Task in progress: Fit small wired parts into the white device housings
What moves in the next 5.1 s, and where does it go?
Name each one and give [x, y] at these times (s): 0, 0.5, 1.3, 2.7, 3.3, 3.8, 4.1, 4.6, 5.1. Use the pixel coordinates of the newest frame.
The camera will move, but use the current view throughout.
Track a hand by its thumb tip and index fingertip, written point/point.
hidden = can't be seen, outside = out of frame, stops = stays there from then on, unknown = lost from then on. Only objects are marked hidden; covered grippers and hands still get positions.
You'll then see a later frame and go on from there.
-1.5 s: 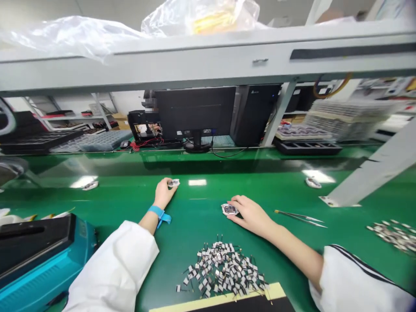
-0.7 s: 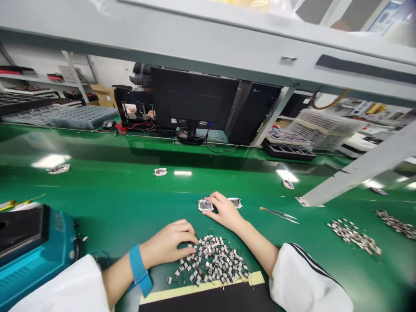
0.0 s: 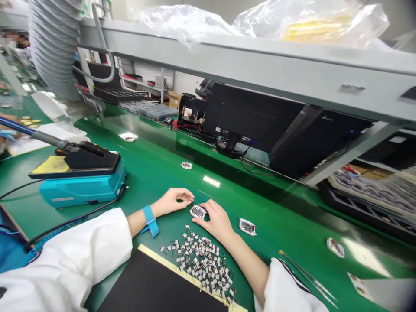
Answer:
white device housing: [198, 211] [185, 209] [191, 211] stops
small black stick tool: hidden hidden hidden [203, 213] [203, 215] [203, 214] [203, 214] [208, 206] [202, 211]
left hand: [191, 203]/[193, 199] [179, 198]/[183, 194] [188, 211]/[192, 212] [189, 214]/[191, 215] stops
right hand: [193, 219]/[198, 207] [196, 219]/[194, 196] [196, 209]/[193, 208] [191, 220]/[193, 209] [191, 221]/[193, 209] [190, 220]/[193, 210] [190, 220]/[193, 210] [205, 207]/[201, 205] [201, 211]/[203, 212]

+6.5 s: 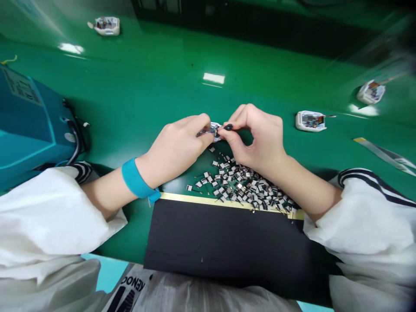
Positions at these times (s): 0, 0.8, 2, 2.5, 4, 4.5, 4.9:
small black stick tool: [228, 127] [242, 118] [230, 118] stops
left hand: [210, 136]/[207, 141] [212, 145]/[208, 120] [211, 127]/[216, 129] [212, 127]/[218, 130] [210, 130]/[212, 128] [209, 128]/[213, 131] [216, 127]/[214, 130]
right hand: [218, 131]/[230, 136] [237, 119]/[233, 121] [207, 140]/[208, 118] [207, 140]/[208, 119] [208, 139]/[208, 117] [210, 138]/[211, 120] [211, 137]/[211, 121]

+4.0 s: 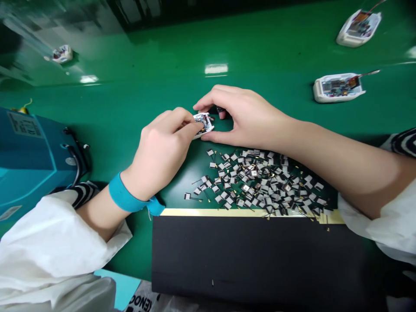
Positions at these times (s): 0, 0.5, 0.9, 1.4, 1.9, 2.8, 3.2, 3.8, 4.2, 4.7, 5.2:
small black stick tool: [220, 111] [221, 113] [220, 113] [220, 113] [220, 114] [216, 113] [231, 94] [216, 110] [212, 114] [208, 117] [213, 103]
left hand: [198, 130]/[202, 126] [196, 128]/[204, 129] [203, 126]/[205, 128] [202, 130]/[205, 129] [204, 128]/[205, 128] [204, 128]/[205, 132] [204, 129]/[205, 132] [199, 130]/[203, 131] [199, 131]/[201, 134] [198, 130]/[200, 136] [196, 136]/[204, 133]
right hand: [201, 139]/[196, 115] [202, 138]/[200, 118] [204, 137]/[200, 118] [203, 136]/[201, 120] [205, 135]/[202, 121] [206, 132]/[199, 120] [221, 104]/[214, 99] [202, 115]/[217, 116] [203, 118]/[217, 122] [197, 118]/[221, 125] [199, 113]/[228, 115]

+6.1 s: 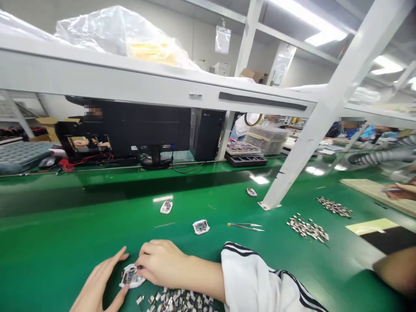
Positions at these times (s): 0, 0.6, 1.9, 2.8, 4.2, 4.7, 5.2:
white device housing: [133, 276] [124, 283] [126, 283] [122, 285] [124, 286] [93, 234] [85, 238]
white device housing: [166, 207] [166, 207] [166, 207] [166, 207] [166, 207] [133, 220] [146, 249]
left hand: [125, 282]/[127, 253] [132, 289]/[130, 252] [135, 290]/[128, 259] [134, 293]/[129, 268] [132, 294]/[127, 262] [100, 225]/[93, 219] outside/[136, 301]
right hand: [132, 281]/[137, 267] [134, 273]/[134, 274] [134, 267]/[130, 273] [130, 272]/[135, 278] [130, 271]/[124, 276] [131, 226]/[131, 220] [142, 260]/[140, 244]

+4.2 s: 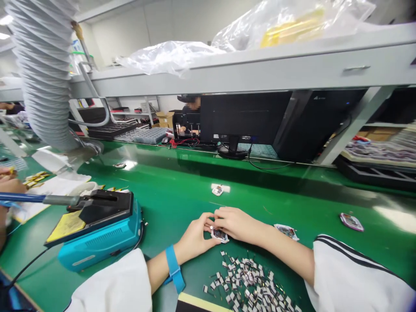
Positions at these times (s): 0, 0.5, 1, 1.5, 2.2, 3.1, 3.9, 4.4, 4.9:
white device housing: [220, 234] [194, 190] stops
white device housing: [217, 189] [214, 193] [227, 220] [227, 226] [227, 230] [230, 231] stops
left hand: [221, 243]/[217, 220] [197, 187]/[193, 181] [220, 253]/[226, 249] [220, 251]/[229, 246] [226, 236]/[227, 235] stops
right hand: [218, 227]/[214, 228] [214, 196]/[214, 192] [225, 225]/[223, 213] [226, 233]/[222, 218] [226, 240]/[223, 225] stops

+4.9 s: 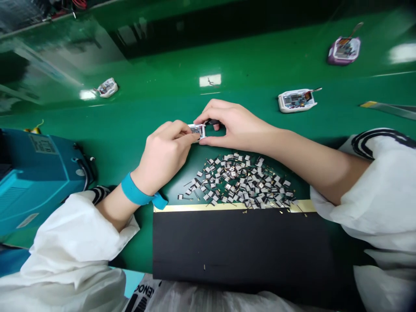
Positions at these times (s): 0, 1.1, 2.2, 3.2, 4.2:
small black stick tool: [213, 123] [217, 130] [219, 130] [206, 124] [203, 128]
right hand: [198, 143]/[195, 127] [223, 131]/[207, 122] [213, 137]/[213, 135] [199, 127]/[209, 129] [195, 128]/[211, 137]

